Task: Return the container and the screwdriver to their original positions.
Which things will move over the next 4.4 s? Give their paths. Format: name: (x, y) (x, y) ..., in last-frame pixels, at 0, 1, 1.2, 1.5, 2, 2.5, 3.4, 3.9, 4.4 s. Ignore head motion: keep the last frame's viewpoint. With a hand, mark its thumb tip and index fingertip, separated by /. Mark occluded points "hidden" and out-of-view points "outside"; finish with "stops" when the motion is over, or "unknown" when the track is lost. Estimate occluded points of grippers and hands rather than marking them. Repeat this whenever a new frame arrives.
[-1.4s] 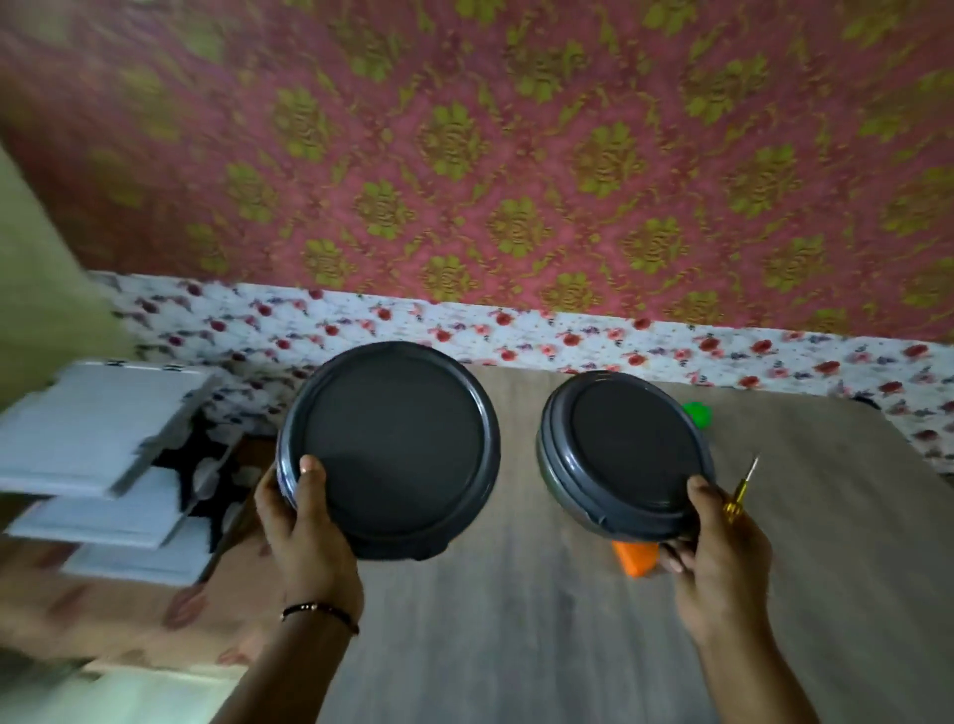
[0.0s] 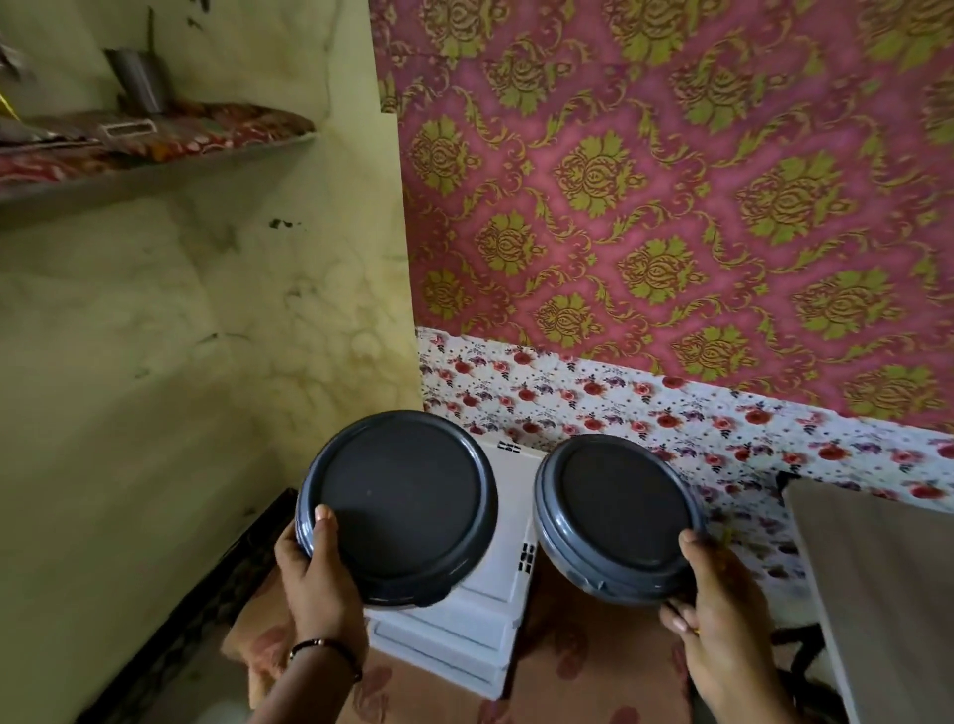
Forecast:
large dark grey round container: (398, 508) (320, 465) (334, 486) (357, 580) outside (433, 663) (435, 628) stops
small dark grey round container: (619, 518) (467, 498) stops
yellow screwdriver: (726, 534) (526, 538) (527, 575) (495, 629) outside (545, 716) (539, 677) (395, 568) (379, 507)
left hand: (314, 507)/(306, 501) (250, 442)/(251, 445) (267, 459)/(271, 455) (285, 536)/(288, 525) (321, 690)/(327, 675) (378, 620)/(383, 614) (357, 589)/(369, 575) (338, 587)/(339, 531) (317, 608)/(342, 557)
right hand: (682, 528)/(679, 544) (501, 521)/(501, 537) (500, 567)/(498, 557) (469, 619)/(466, 599) outside (522, 700)/(520, 686) (528, 665)/(525, 662) (381, 568)/(391, 565) (379, 495)/(388, 496)

